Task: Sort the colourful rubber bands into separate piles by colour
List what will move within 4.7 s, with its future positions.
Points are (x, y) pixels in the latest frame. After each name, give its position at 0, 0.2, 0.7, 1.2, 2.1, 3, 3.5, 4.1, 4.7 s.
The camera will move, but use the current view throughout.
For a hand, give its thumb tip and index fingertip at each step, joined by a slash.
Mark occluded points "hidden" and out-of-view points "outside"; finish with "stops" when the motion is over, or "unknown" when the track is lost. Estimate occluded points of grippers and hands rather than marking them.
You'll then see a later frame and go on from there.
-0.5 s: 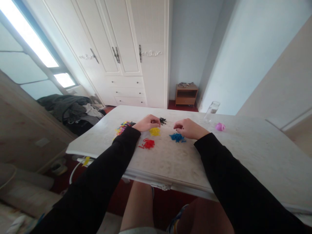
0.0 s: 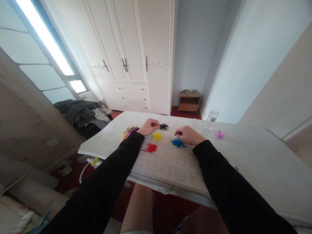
left hand: (159, 128)/(159, 130) (153, 123)/(154, 124) (121, 133)/(123, 132) (123, 140)/(126, 135) (122, 138)/(123, 136) (124, 138)/(124, 138) (124, 138)/(124, 138) (122, 136)/(122, 135) (120, 138)/(119, 140)

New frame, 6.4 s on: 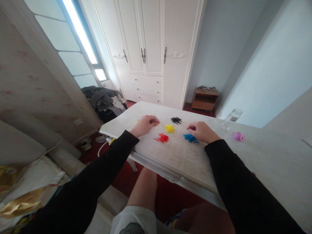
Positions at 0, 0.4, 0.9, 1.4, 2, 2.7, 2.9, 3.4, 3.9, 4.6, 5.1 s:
pink rubber band: (159, 124) (169, 121) (186, 121) (181, 123) (184, 122) (195, 125) (196, 124) hidden hidden hidden hidden
red rubber band: hidden hidden (185, 120) (180, 123) (182, 123) (181, 123) (178, 127) (169, 134) hidden hidden hidden
left hand: (156, 124)/(158, 125) (168, 123)/(169, 123) (185, 121)/(184, 120) (183, 125)/(181, 123) (184, 126)/(181, 123) (181, 123)/(179, 123) (177, 129)/(175, 128) (167, 135)/(167, 134) (174, 114)/(170, 117) (147, 113)/(147, 113) (142, 118)/(144, 117)
right hand: (190, 130)/(187, 131) (190, 130)/(187, 131) (189, 123)/(187, 123) (181, 125)/(182, 124) (186, 124)/(184, 123) (197, 125)/(196, 126) (198, 124)/(196, 124) (197, 123)/(196, 124) (197, 123)/(195, 125) (194, 124)/(193, 126) (188, 125)/(187, 127)

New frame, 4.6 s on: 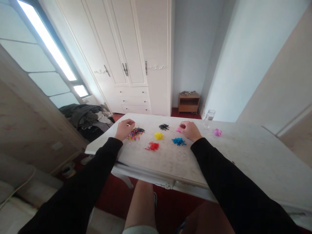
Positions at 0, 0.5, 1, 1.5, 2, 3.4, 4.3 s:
pink rubber band: hidden hidden (142, 132) (143, 132) (165, 122) hidden hidden
left hand: (135, 124)/(135, 125) (131, 130)/(132, 129) (134, 130)/(135, 129) (133, 127)/(133, 129) (132, 126)/(132, 129) (130, 126)/(130, 127) (140, 129)/(139, 130)
right hand: (180, 127)/(180, 130) (175, 130)/(174, 131) (144, 133)/(141, 133) (146, 131)/(143, 131) (166, 124)/(164, 123) (155, 132)/(153, 132) (149, 136)/(144, 133)

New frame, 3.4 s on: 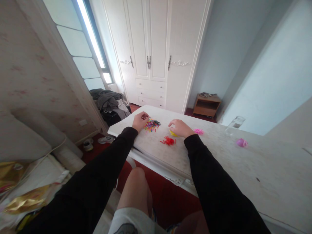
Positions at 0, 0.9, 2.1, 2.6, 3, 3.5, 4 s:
black rubber band: hidden (159, 123) (182, 123) hidden hidden hidden hidden
blue rubber band: hidden hidden (159, 123) (161, 124) (171, 119) (199, 130) (197, 138)
left hand: (149, 118)/(148, 118) (158, 122)/(157, 122) (159, 122)/(156, 120) (161, 124)/(157, 122) (158, 121)/(156, 122) (155, 122)/(155, 121) (153, 122)/(154, 122)
right hand: (171, 128)/(169, 128) (166, 131)/(161, 127) (184, 124)/(182, 124) (165, 132)/(161, 127) (175, 122)/(172, 123) (200, 131)/(198, 130) (199, 136)/(196, 136)

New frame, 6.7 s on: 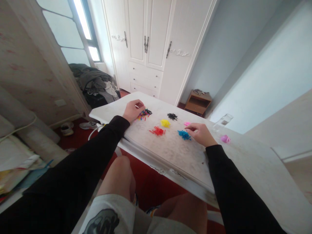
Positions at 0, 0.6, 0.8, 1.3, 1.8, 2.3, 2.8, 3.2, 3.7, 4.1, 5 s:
red rubber band: (145, 119) (145, 119) (146, 119) (148, 119) (147, 115) (144, 119) (155, 118) (166, 118) (161, 127) hidden hidden
left hand: (146, 107)/(144, 108) (146, 117)/(147, 117) (145, 119)/(147, 119) (147, 119)/(148, 118) (147, 112)/(146, 114) (143, 120)/(142, 121) (153, 118)/(152, 120) (165, 119)/(164, 120) (162, 126)/(159, 126) (161, 129)/(159, 129) (164, 133)/(163, 133)

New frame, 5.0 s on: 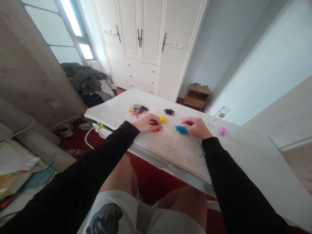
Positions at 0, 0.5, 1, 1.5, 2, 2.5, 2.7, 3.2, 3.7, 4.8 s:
pink rubber band: (161, 126) (161, 126) (161, 123) (161, 123) (190, 118) (188, 119) hidden hidden hidden hidden
left hand: (161, 129)/(160, 129) (160, 129)/(159, 129) (162, 126)/(160, 125) (162, 125)/(161, 125) (158, 119)/(158, 119) (154, 118)/(156, 117) (143, 111)/(145, 108) (133, 111)/(133, 110) stops
right hand: (184, 125)/(182, 126) (184, 125)/(181, 126) (180, 125)/(177, 125) (166, 134)/(160, 125) (190, 119)/(188, 118) (187, 120)/(186, 119) (188, 119)/(187, 119) (189, 119)/(187, 119) (189, 120)/(187, 120) (187, 121)/(186, 121)

